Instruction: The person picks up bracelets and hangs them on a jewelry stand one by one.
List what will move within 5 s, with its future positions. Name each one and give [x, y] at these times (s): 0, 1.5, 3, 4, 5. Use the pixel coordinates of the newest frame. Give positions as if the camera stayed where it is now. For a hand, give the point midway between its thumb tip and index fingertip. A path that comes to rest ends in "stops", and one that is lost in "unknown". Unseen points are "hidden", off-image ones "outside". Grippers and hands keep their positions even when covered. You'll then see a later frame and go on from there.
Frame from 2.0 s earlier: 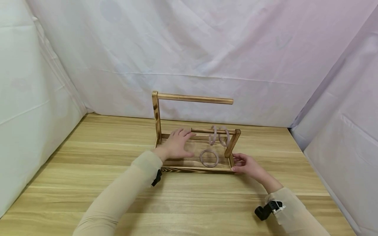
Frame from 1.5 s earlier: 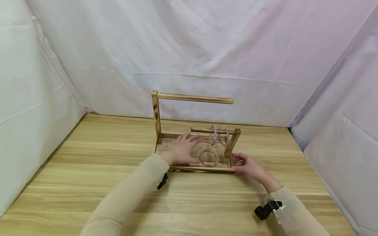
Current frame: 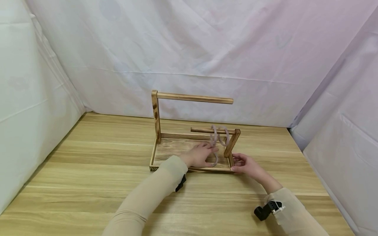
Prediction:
translucent pale pink bangle bracelet: [210, 158] [200, 152] [190, 142] [185, 135] [183, 131]
left hand: [217, 158] [206, 157] [193, 143] [187, 134] [186, 130]

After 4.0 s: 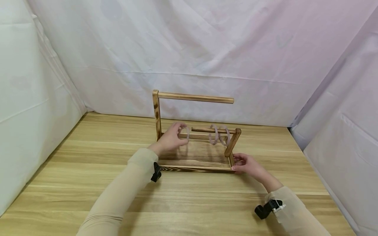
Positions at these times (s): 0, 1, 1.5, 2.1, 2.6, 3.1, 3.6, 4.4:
translucent pale pink bangle bracelet: [185, 134] [184, 130] [185, 130] [188, 129] [193, 129] [199, 130] [202, 128] [206, 130]
left hand: [188, 133] [187, 130] [188, 128] [192, 128] [196, 128] [201, 128] [204, 127] [208, 129]

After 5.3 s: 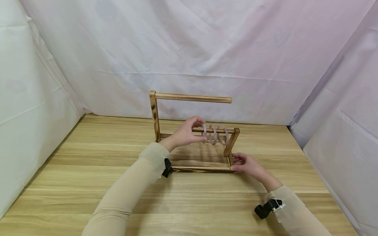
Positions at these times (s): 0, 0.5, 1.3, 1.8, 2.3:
left hand: [207, 132] [207, 133] [202, 130] [194, 131] [187, 133]

